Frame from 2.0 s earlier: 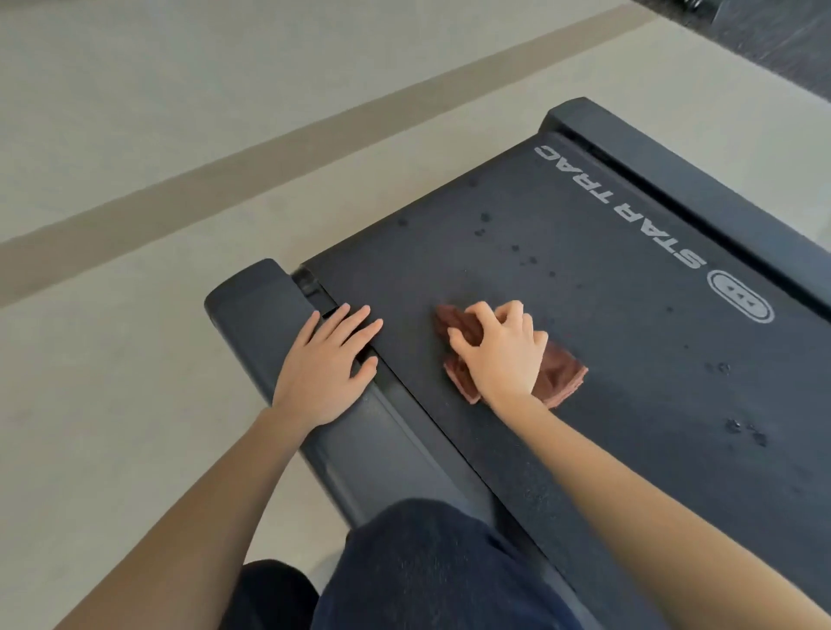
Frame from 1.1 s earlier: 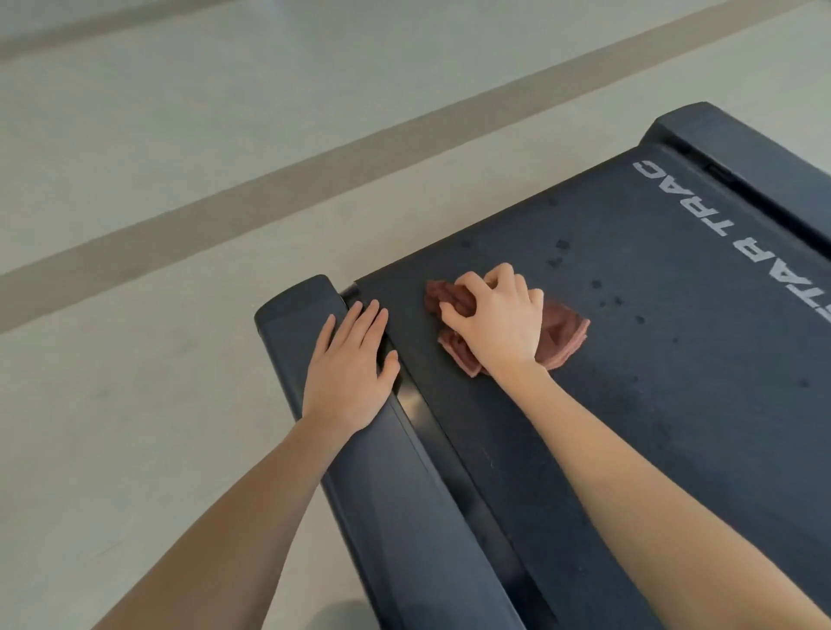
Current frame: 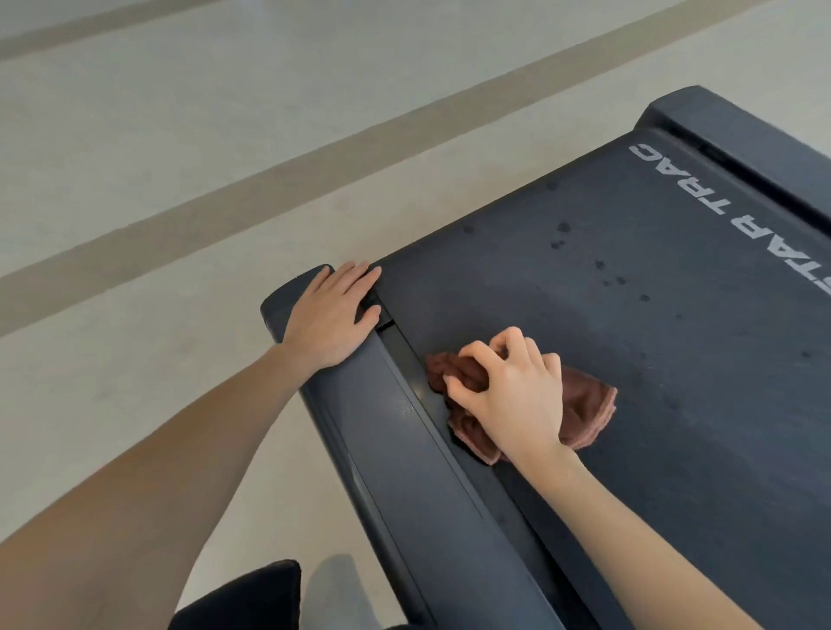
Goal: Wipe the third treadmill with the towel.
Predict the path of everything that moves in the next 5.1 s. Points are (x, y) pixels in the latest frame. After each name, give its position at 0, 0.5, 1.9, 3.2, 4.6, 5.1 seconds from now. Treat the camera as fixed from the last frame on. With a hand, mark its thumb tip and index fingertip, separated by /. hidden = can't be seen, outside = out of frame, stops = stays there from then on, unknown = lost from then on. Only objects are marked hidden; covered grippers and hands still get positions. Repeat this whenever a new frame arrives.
brown towel: (517, 403) (470, 269) (472, 321) (586, 456) hidden hidden
left hand: (374, 301)/(374, 262) (385, 310)/(373, 263) (376, 288)/(397, 253) (374, 302)/(409, 277) outside unknown
right hand: (453, 376)/(469, 363) (421, 230)/(441, 223) (432, 290)/(449, 282) (546, 393)/(569, 391) unknown

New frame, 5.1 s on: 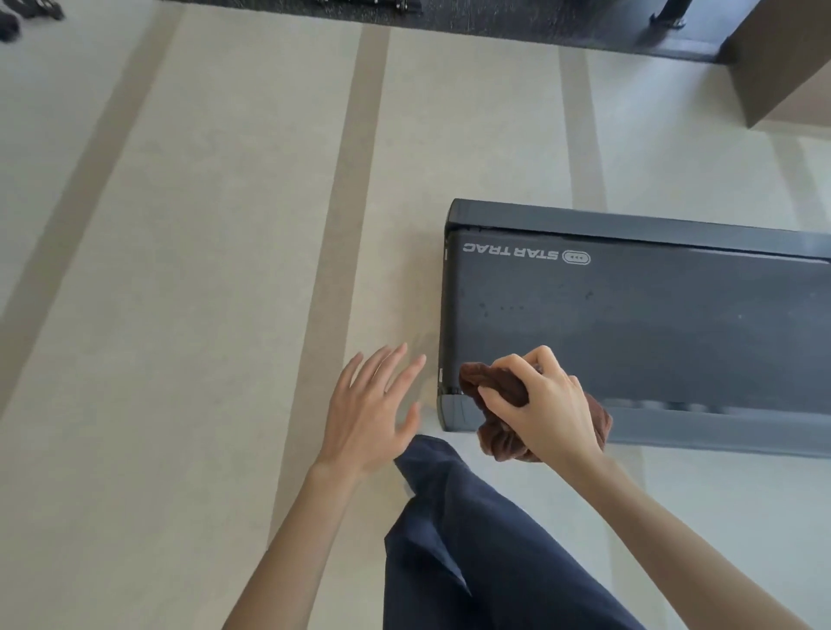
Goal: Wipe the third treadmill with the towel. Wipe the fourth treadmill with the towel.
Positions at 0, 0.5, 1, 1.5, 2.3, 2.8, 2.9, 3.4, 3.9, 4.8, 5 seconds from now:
brown towel: (532, 413) (531, 338) (490, 265) (363, 154) (389, 47) outside outside outside outside outside outside
left hand: (419, 403)/(418, 357) (388, 302)/(405, 271) (378, 205)/(408, 190) (306, 79)/(347, 80) outside outside outside outside outside outside outside
right hand: (482, 384)/(488, 368) (493, 297)/(503, 293) (473, 219)/(485, 224) (361, 113)/(380, 122) (400, 18)/(412, 33) outside outside outside outside outside outside

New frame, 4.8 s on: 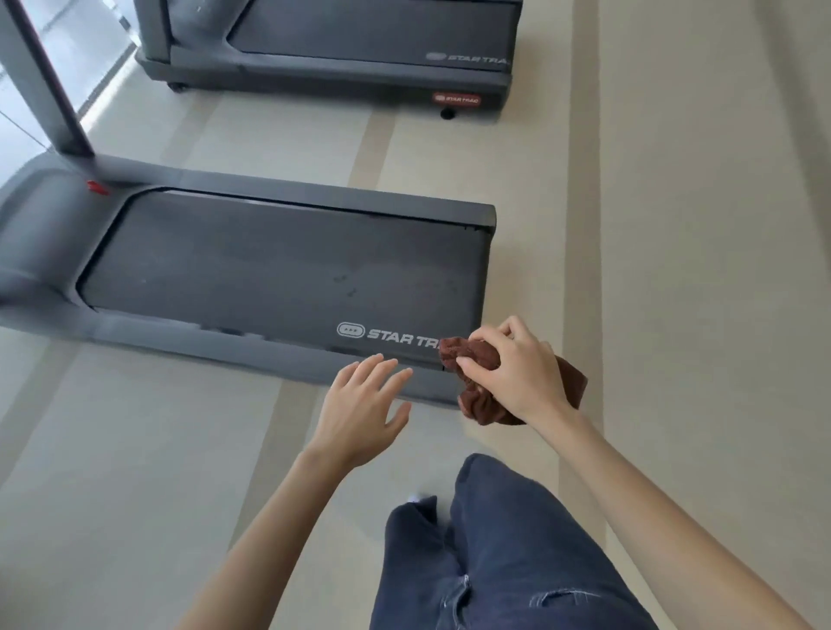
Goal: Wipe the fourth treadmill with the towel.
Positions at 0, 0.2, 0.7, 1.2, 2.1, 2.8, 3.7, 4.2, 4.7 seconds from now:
brown towel: (506, 382) (508, 358) (472, 312) (455, 328) (455, 319) (455, 327) (444, 338) (425, 276) (427, 311)
left hand: (407, 401)/(406, 369) (413, 380)/(414, 352) (418, 327)/(417, 314) (419, 333)/(417, 323) (415, 329)/(420, 318) (411, 329)/(419, 318) (411, 328)/(416, 316) (400, 330)/(405, 315) (399, 329)/(405, 316)
right hand: (462, 356)/(472, 346) (465, 336)/(476, 328) (446, 295)/(454, 291) (438, 320)/(443, 315) (439, 312)/(446, 309) (441, 322)/(446, 319) (426, 335)/(432, 330) (406, 272)/(412, 267) (410, 311)/(415, 305)

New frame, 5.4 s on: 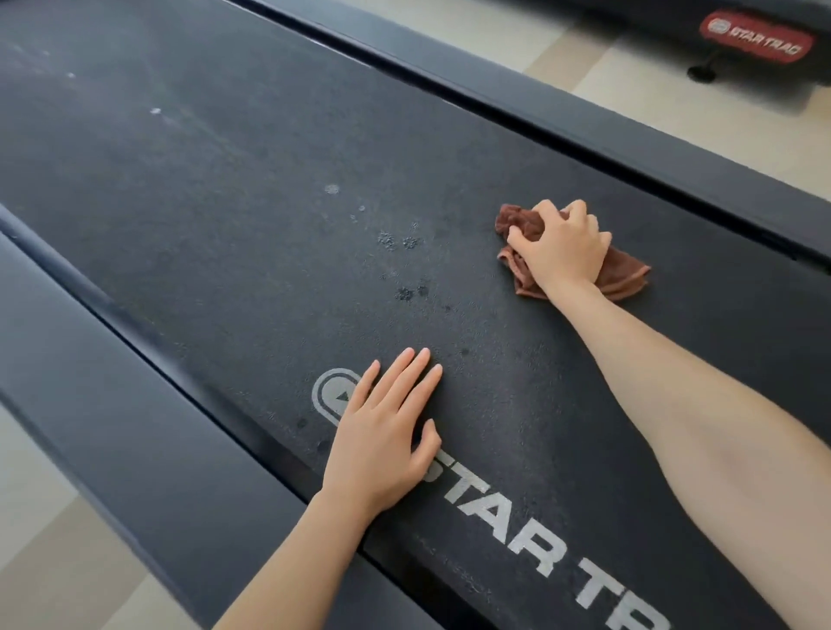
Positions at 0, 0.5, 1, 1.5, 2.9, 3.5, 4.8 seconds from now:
brown towel: (565, 257) (537, 470) (334, 411) (450, 512) (469, 367) (435, 281) (453, 368)
left hand: (429, 418)/(438, 366) (346, 392)/(360, 338) (261, 342)/(258, 292) (262, 342)/(257, 291) (344, 327)/(328, 279) (315, 311)/(296, 265) (265, 294)/(227, 255)
right hand: (514, 229)/(538, 219) (474, 446)/(490, 418) (272, 420)/(288, 387) (393, 515)/(404, 478) (410, 358)/(426, 338) (379, 274)/(400, 259) (400, 363)/(413, 337)

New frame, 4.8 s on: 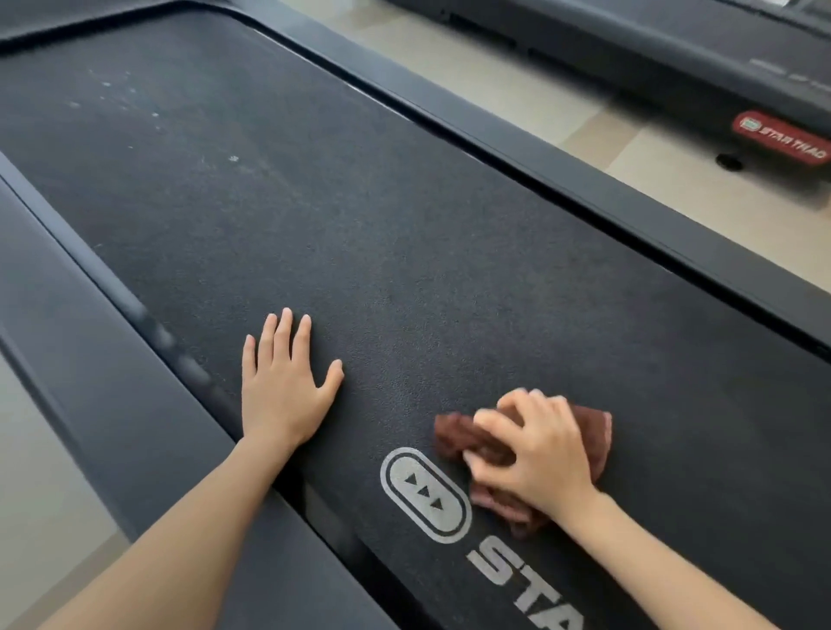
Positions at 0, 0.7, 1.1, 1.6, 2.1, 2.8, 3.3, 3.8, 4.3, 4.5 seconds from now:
brown towel: (525, 460) (491, 405) (415, 448) (366, 408) (366, 359) (367, 241) (326, 284) (232, 307) (189, 274) (229, 267)
left hand: (335, 358)/(301, 314) (333, 356)/(299, 312) (232, 365)/(249, 324) (227, 372)/(243, 330) (246, 331)/(264, 290) (249, 313)/(266, 272) (147, 304)/(182, 276) (121, 257)/(147, 228) (99, 227)/(119, 200) (101, 231)/(117, 196)
right hand: (468, 447)/(482, 421) (440, 390)/(457, 376) (355, 432)/(377, 410) (310, 394)/(335, 375) (316, 339)/(341, 329) (322, 230)/(345, 222) (280, 273)/(302, 259) (182, 302)/(215, 283) (136, 261)/(182, 241) (190, 258)/(218, 237)

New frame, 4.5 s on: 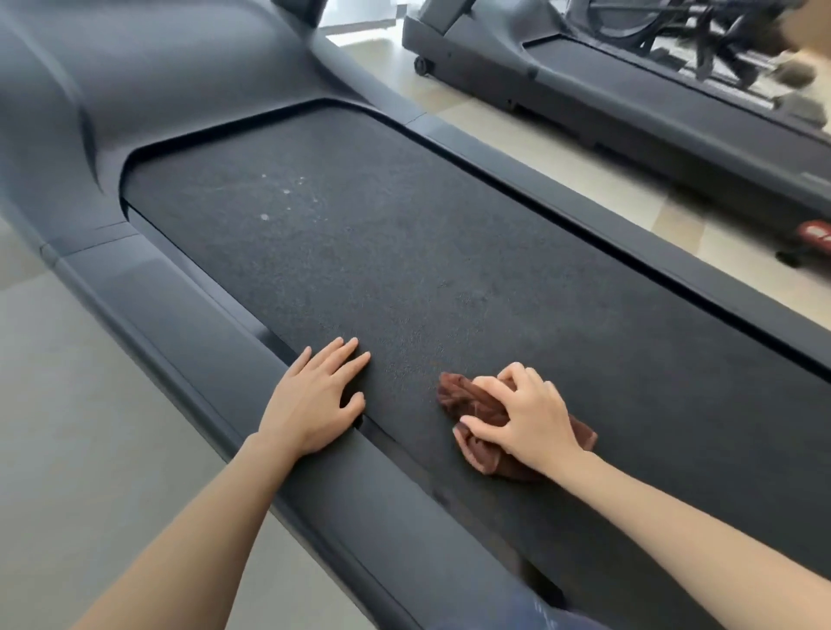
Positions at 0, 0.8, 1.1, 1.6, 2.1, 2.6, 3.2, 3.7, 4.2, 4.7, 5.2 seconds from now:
brown towel: (510, 429) (453, 323) (468, 292) (440, 296) (327, 306) (423, 259) (318, 268) (259, 238) (280, 188) (269, 164) (207, 229)
left hand: (363, 385)/(371, 342) (297, 317)/(319, 290) (259, 299)/(280, 275) (264, 305)/(279, 283) (242, 281)/(267, 258) (195, 250)/(220, 228) (168, 233)/(193, 216) (158, 224)/(180, 207) (129, 211)/(157, 200) (119, 203)/(126, 180) (112, 200)/(107, 179)
right hand: (465, 417)/(477, 387) (414, 314)/(426, 292) (436, 270)/(460, 265) (403, 286)/(416, 267) (287, 293)/(310, 282) (396, 234)/(422, 230) (277, 259)/(299, 244) (215, 227)/(240, 216) (246, 170)/(271, 164) (237, 140)/(265, 136) (164, 227)/(175, 210)

